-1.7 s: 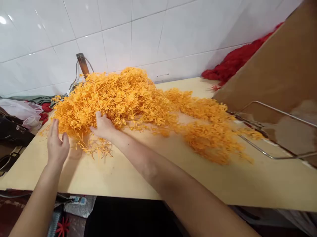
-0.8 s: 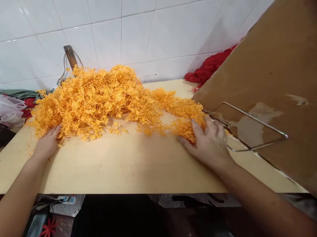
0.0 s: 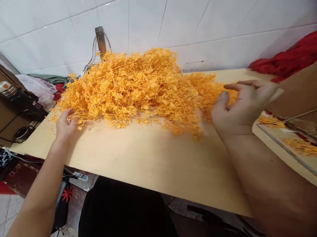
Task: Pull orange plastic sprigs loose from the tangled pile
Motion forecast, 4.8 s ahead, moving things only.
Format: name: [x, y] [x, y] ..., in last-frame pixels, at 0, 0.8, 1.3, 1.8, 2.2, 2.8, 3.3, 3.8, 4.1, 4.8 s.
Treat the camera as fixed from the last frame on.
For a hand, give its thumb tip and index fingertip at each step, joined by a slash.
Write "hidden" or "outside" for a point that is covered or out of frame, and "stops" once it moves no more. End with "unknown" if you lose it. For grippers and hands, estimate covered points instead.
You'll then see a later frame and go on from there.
orange plastic sprig: hidden [142, 129] [137, 134] [135, 133] [131, 136] [136, 134] [132, 137] [134, 132] [146, 136] [143, 126]
left hand: [73, 119]/[72, 108] [137, 137]/[143, 138] [131, 128]/[132, 130] [136, 126]/[138, 125] [133, 130]/[134, 129] [131, 126]/[134, 126] [137, 133]/[134, 130] [138, 128]/[137, 129] [156, 139]/[159, 142] [148, 132]/[152, 140]
right hand: [217, 97]/[224, 88] [143, 119]/[146, 120] [136, 129]/[141, 129] [134, 134]/[133, 135] [133, 137]/[137, 142] [141, 134]/[141, 132] [135, 144]/[141, 149] [141, 172]/[150, 182] [213, 110]/[209, 108] [136, 122]/[141, 127]

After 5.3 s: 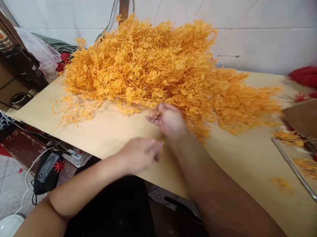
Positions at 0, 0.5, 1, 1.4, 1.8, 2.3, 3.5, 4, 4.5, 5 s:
orange plastic sprig: [156, 111] [145, 115] [144, 118] [142, 119] [141, 118] [140, 115] [130, 120] [143, 111] [133, 119] [134, 122]
left hand: [162, 143]/[157, 158] [146, 125]/[144, 123] [142, 120]/[143, 122] [142, 123]/[139, 132] [160, 153]/[156, 160] [128, 112]/[137, 118] [130, 134]/[128, 138] [134, 146]/[148, 135] [132, 114]/[139, 104] [135, 117]/[142, 109]
right hand: [155, 105]/[157, 108] [143, 109]/[144, 116] [139, 114]/[143, 119] [136, 115]/[144, 125] unknown

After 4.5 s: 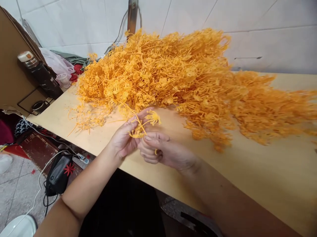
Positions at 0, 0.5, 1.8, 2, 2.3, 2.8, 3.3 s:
orange plastic sprig: [144, 125] [144, 128] [144, 129] [150, 132] [152, 131] [147, 133] [143, 137]
left hand: [142, 120]/[149, 111] [146, 123]/[153, 115] [154, 131]/[145, 134] [156, 135]/[152, 140] [154, 137]/[151, 143] [156, 141]/[151, 146] [148, 129]/[152, 137]
right hand: [145, 138]/[157, 150] [144, 131]/[156, 147] [146, 125]/[161, 137] [147, 123]/[165, 134] [149, 120]/[164, 131] [148, 118]/[161, 129] [144, 126]/[153, 134]

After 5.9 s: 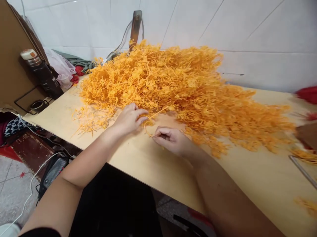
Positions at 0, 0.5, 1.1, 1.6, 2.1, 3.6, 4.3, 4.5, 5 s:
long-stemmed orange plastic sprig: [148, 125] [142, 122] [144, 121] [142, 123] [122, 143] [138, 131] [152, 133] [160, 130] [164, 133]
left hand: [146, 118]/[147, 114] [140, 122]/[141, 121] [139, 110]/[136, 117] [134, 108]/[134, 111] unknown
right hand: [152, 138]/[161, 143] [143, 125]/[144, 126] [150, 130]/[146, 130] [140, 130]/[152, 138] [130, 152]/[142, 162] [143, 126]/[143, 129] [156, 125]/[158, 128] [163, 119]/[167, 123] [157, 122]/[160, 123]

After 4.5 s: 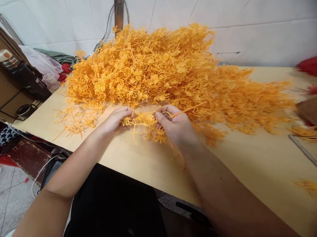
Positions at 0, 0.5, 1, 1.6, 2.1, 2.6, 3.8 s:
long-stemmed orange plastic sprig: [150, 125] [153, 128] [149, 138] [146, 144] [152, 136] [153, 128] [172, 120]
left hand: [131, 112]/[133, 117] [132, 111]/[132, 112] [129, 108]/[127, 106] [123, 103]/[123, 103] [103, 104]/[103, 103] [150, 117]/[147, 114] [177, 185]/[162, 188]
right hand: [151, 113]/[156, 116] [145, 117]/[149, 117] [136, 130]/[143, 135] [131, 136]/[140, 145] [144, 124]/[152, 133] [146, 114]/[151, 121] [167, 108]/[175, 114]

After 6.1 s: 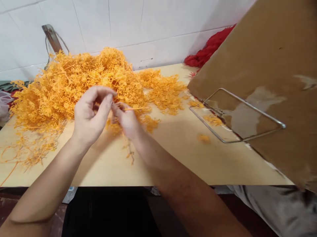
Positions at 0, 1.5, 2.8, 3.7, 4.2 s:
long-stemmed orange plastic sprig: [121, 123] [120, 125] [120, 131] [119, 128] [112, 131]
left hand: [114, 96]/[116, 95] [119, 137]/[113, 148] [122, 136]/[116, 144] [102, 128]/[106, 127] [108, 126]/[106, 136]
right hand: [109, 100]/[112, 109] [122, 92]/[130, 107] [116, 99]/[120, 114] [116, 102]/[120, 113] [104, 112]/[109, 121]

